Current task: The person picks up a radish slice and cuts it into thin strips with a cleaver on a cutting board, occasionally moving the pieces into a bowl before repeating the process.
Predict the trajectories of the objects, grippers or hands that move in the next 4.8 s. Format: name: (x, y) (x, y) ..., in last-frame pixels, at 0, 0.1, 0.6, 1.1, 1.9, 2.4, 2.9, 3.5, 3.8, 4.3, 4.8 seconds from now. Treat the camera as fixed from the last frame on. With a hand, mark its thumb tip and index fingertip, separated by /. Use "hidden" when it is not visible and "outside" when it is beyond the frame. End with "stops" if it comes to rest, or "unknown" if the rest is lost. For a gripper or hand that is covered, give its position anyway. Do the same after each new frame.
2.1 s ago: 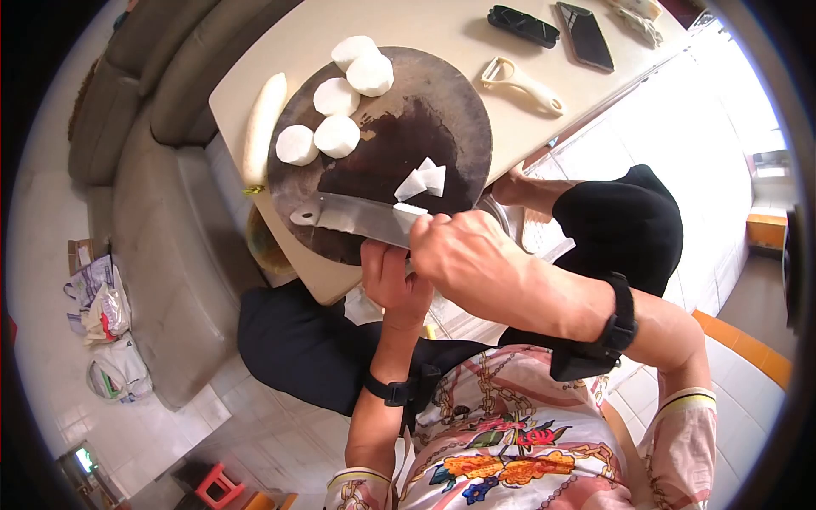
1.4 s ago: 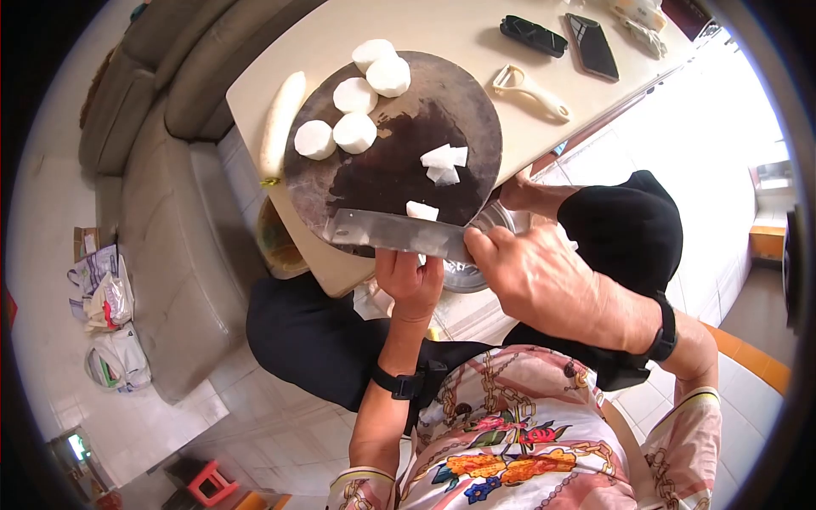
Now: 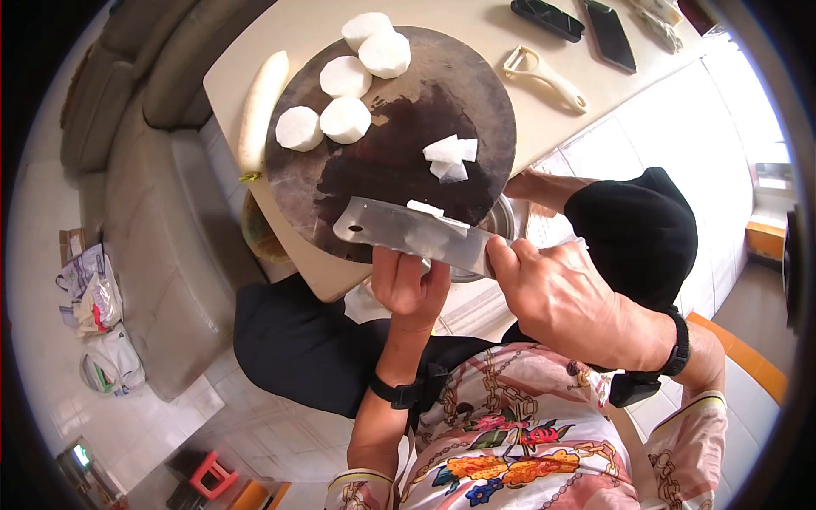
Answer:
steel cleaver with black handle: (440, 238) (441, 228) (445, 252) (430, 242) (418, 234) (428, 245) (402, 222) (424, 250) (427, 246) (402, 223) (418, 210)
right hand: (528, 288)/(517, 254) (527, 279)/(506, 248) (535, 304)/(519, 250) (521, 293)/(500, 245) (505, 270)/(492, 254) (514, 289)/(505, 253) (482, 255)/(472, 244) (513, 290)/(486, 245) (511, 286)/(501, 255) (481, 257)/(472, 247) (492, 251)/(483, 236)

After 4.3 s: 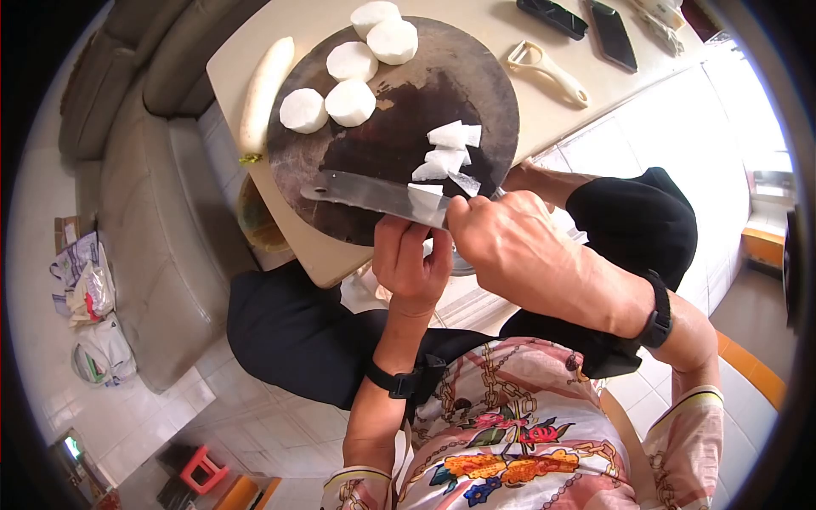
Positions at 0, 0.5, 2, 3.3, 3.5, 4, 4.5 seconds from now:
steel cleaver with black handle: (405, 203) (421, 190) (605, 77) (455, 209) (461, 233) (446, 221) (455, 233)
white radish wedge: (425, 194) (425, 195) (359, 202) stops
thin translucent radish slice: (465, 184) (465, 184) hidden (420, 201) stops
left hand: (438, 222)/(429, 223) (439, 218)/(432, 210) (457, 226)/(458, 217) (420, 230)/(425, 212) (416, 236)/(426, 215) stops
right hand: (484, 240)/(475, 228) (495, 233)/(486, 217) (612, 92)/(607, 107) (544, 266)/(528, 236) (550, 296)/(525, 250) (525, 275)/(512, 245) (534, 290)/(527, 269)

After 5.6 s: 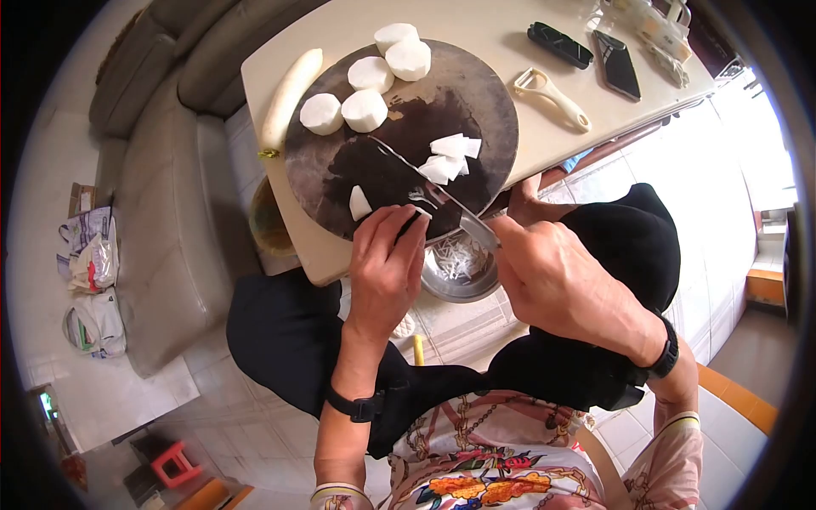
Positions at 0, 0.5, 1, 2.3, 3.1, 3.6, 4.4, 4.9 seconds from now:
steel cleaver with black handle: (453, 207) (461, 229) (467, 229) (564, 168) (568, 170) (580, 162) stops
thin white radish slice: hidden hidden hidden (450, 171) (450, 171) (443, 170) (432, 204) (443, 201)
left hand: (417, 237)/(423, 219) (415, 235)/(422, 218) (418, 238)/(422, 218) (452, 258)/(456, 251) (477, 274)/(481, 263) (451, 184)/(428, 154) (420, 219)/(404, 185) (392, 218)/(394, 204)
right hand: (511, 265)/(514, 254) (522, 285)/(520, 271) (522, 291)/(523, 272) (591, 213)/(582, 230) (590, 219)/(579, 225) (597, 219)/(594, 234) stops

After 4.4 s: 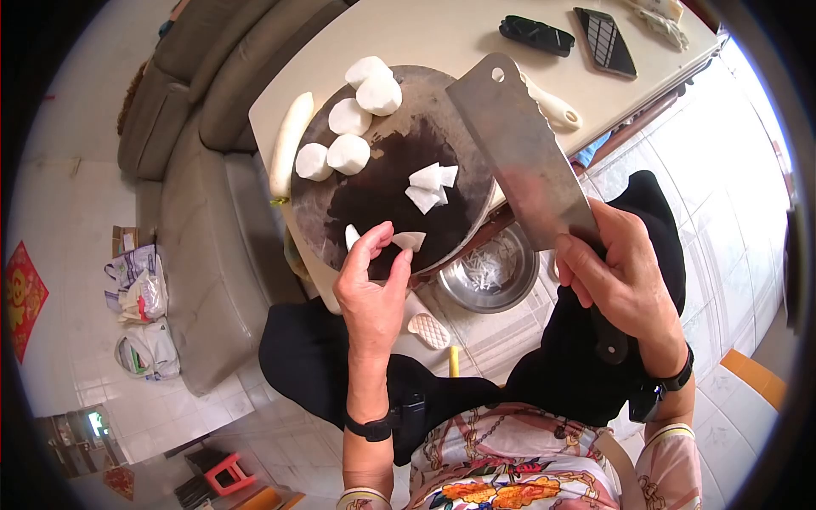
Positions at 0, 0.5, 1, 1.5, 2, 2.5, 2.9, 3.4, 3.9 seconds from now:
thin white radish slice: hidden (387, 251) (402, 253) (405, 253) (409, 253) stops
thin white radish slice: (422, 199) (422, 199) (422, 199) (422, 199) (411, 211) (409, 217) (410, 217) (417, 223) hidden
left hand: (406, 252)/(386, 224) (378, 257)/(373, 246) (408, 264)/(406, 255) (422, 214)/(399, 180) (416, 223)/(387, 191) (409, 228)/(399, 215) (398, 220)/(394, 206) (402, 223)/(404, 213) (438, 206)/(426, 169)
right hand: (564, 242)/(570, 252) (565, 241)/(571, 255) (564, 243)/(561, 243) (567, 246)/(569, 248) (572, 247)/(570, 245) (567, 250)/(557, 235) (567, 253)/(581, 256) (565, 253)/(582, 259) (569, 257)/(589, 258)

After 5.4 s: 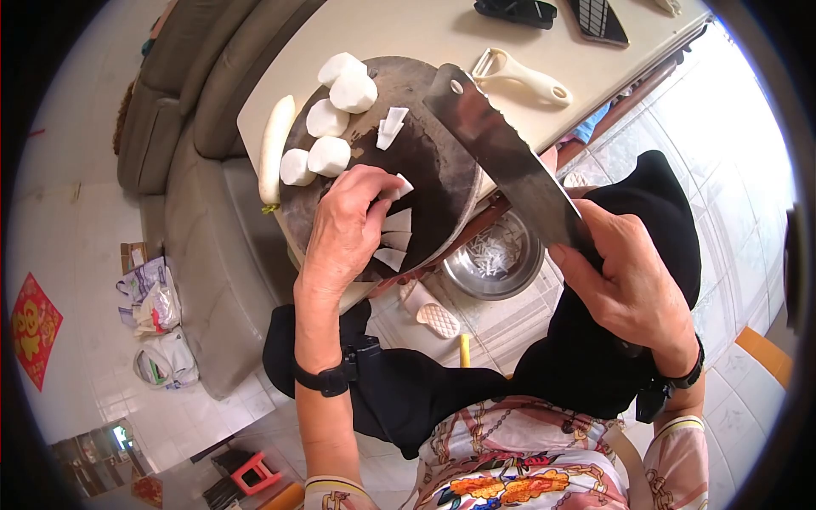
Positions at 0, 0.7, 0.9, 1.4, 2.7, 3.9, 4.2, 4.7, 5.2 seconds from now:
thin white radish slice: hidden (371, 193) (385, 204) (384, 201) (393, 205) hidden hidden (393, 206) (393, 206)
left hand: (383, 198)/(394, 183) (366, 193)/(368, 185) (376, 201)/(375, 191) (377, 204)/(377, 195) (381, 212)/(382, 197) (394, 196)/(388, 177) (395, 188)/(395, 169) (382, 194)/(392, 173) (380, 198)/(392, 178)
right hand: (556, 254)/(578, 251) (554, 253)/(573, 246) (555, 254)/(574, 246) (558, 255)/(549, 224) (557, 260)/(554, 232) stops

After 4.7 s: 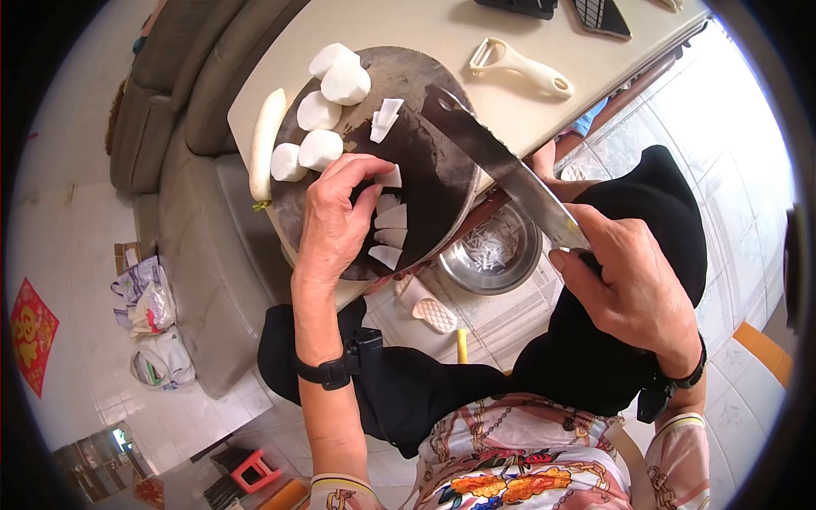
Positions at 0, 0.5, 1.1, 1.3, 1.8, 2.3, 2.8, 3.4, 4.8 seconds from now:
steel cleaver with black handle: (520, 178) (518, 181) (517, 180) (517, 175) (384, 199) (399, 185) (373, 190) (363, 197) (378, 203)
left hand: (376, 189)/(386, 167) (374, 194)/(387, 173) (374, 197)/(384, 175) (394, 214)/(388, 191) (414, 221)/(399, 202) (416, 226)/(406, 209) (413, 223)/(403, 205) (415, 226)/(402, 204) (408, 227)/(399, 206)
right hand: (561, 265)/(560, 226) (558, 266)/(557, 227) (563, 260)/(555, 225) (556, 253)/(554, 214) (468, 205)/(451, 186) (482, 191)/(442, 156) (442, 197)/(406, 160) (438, 206)/(400, 173) (456, 219)/(430, 191)

